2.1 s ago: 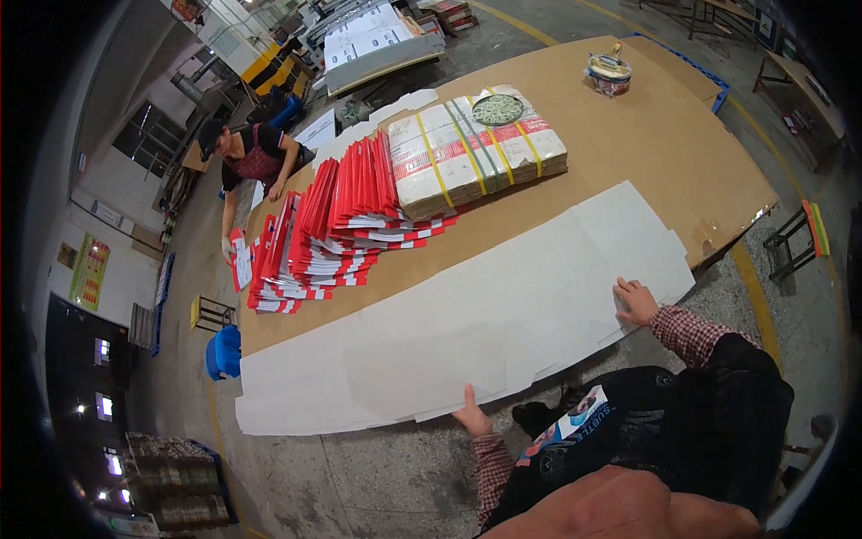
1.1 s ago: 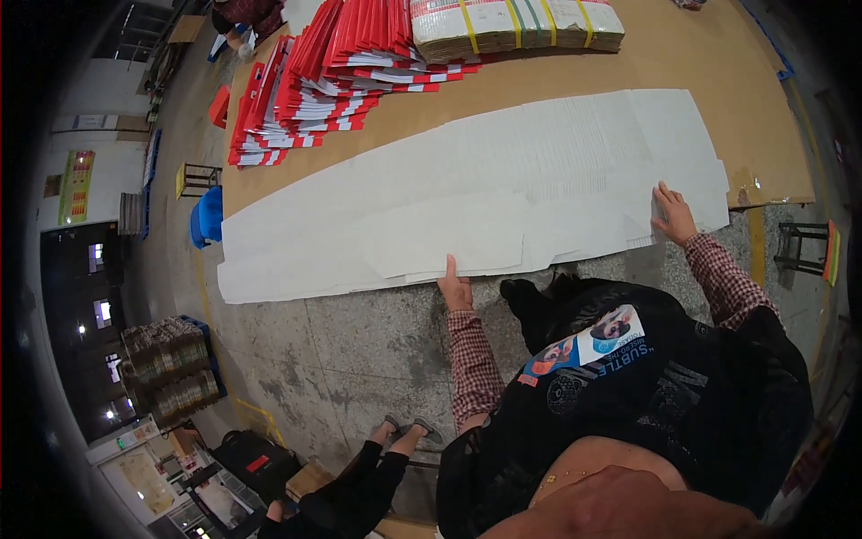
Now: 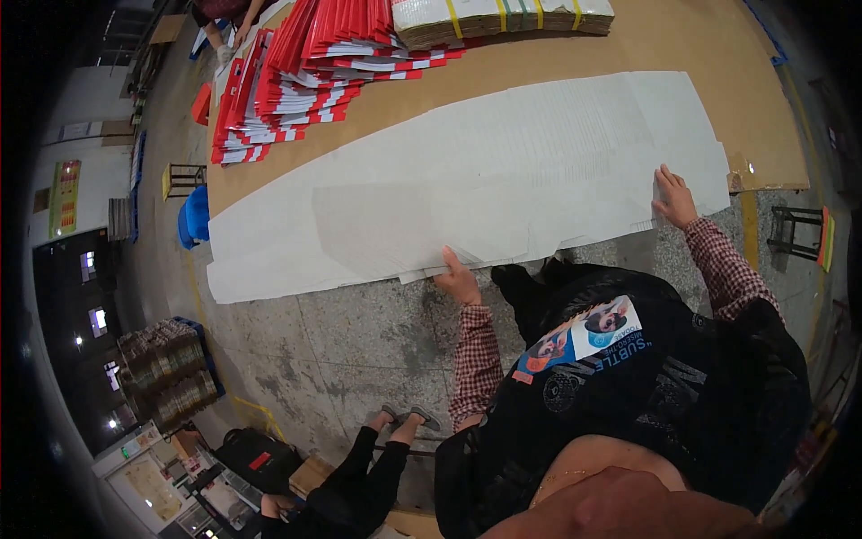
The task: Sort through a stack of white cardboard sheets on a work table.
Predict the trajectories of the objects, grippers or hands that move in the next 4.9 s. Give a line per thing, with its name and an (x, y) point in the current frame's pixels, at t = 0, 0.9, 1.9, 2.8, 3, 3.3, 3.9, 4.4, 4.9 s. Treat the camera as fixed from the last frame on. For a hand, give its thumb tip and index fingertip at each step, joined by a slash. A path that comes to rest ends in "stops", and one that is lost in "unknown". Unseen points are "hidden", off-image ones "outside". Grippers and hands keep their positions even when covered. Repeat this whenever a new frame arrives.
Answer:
stack of white cardboard sheets: (485, 189) (452, 187) (464, 178) (453, 177) (457, 176) (459, 176) (458, 183) (458, 184) (440, 190)
left hand: (446, 248)/(438, 248) (439, 251)/(449, 245) (456, 250)/(478, 249) (391, 229)/(392, 236) (393, 228)/(392, 234) (393, 228)/(393, 234) (394, 227)/(393, 234) (390, 227)/(390, 234) (400, 227)/(389, 233)

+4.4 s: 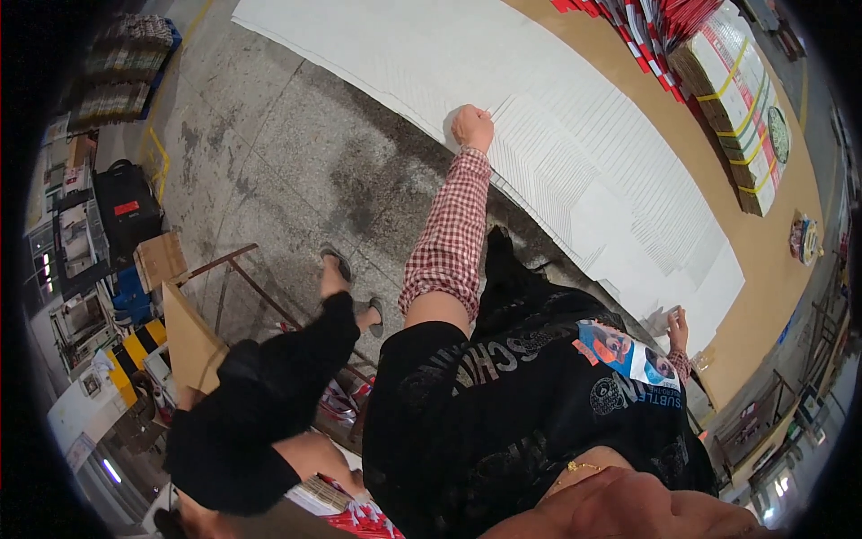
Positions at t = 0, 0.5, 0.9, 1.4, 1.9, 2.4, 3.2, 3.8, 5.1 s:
stack of white cardboard sheets: (566, 148) (552, 137) (567, 160) (603, 187) (623, 203) (623, 201) (623, 206) (618, 199) (584, 158)
left hand: (489, 114)/(482, 118) (506, 126)/(491, 119) (494, 172)/(515, 155) (571, 216)/(555, 196) (569, 211)/(562, 201) (565, 210)/(553, 196) (561, 205)/(550, 195) (545, 193)/(543, 194) (547, 212)/(547, 233)
right hand: (670, 314)/(678, 306) (667, 318)/(677, 306) (663, 320)/(674, 306) (657, 322)/(670, 303) (653, 322)/(668, 304) (652, 324)/(668, 306) (654, 328)/(671, 310) (655, 328)/(673, 310) (674, 335)/(683, 320)

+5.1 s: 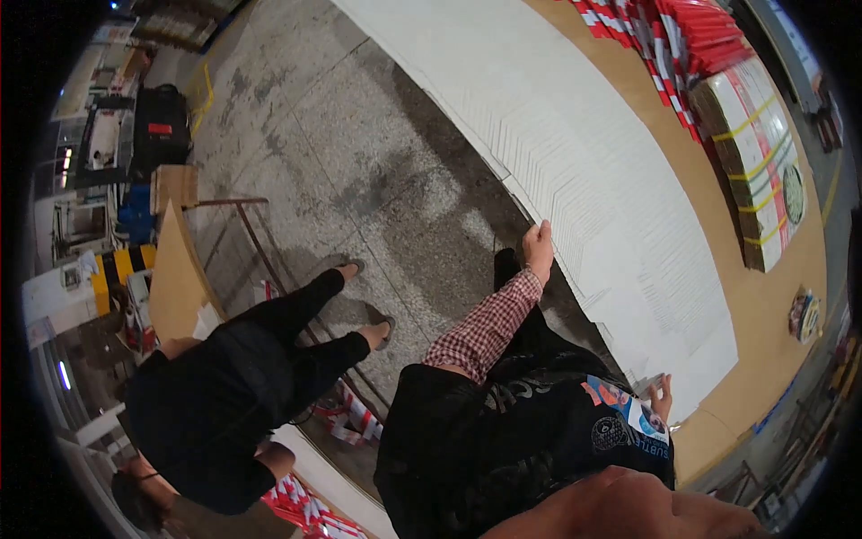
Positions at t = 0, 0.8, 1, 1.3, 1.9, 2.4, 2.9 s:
stack of white cardboard sheets: (593, 182) (591, 191) (607, 199) (580, 170) (554, 146) (550, 152) (547, 145)
left hand: (544, 220)/(539, 241) (550, 231)/(548, 247) (542, 224)/(545, 228) (528, 168)/(515, 142) (536, 184)/(522, 148) unknown
right hand: (650, 387)/(663, 373) (652, 388)/(661, 380) (655, 391)/(665, 384) (668, 297)/(672, 293) (558, 121)/(563, 117) (558, 123)/(569, 135) (562, 128)/(564, 121)

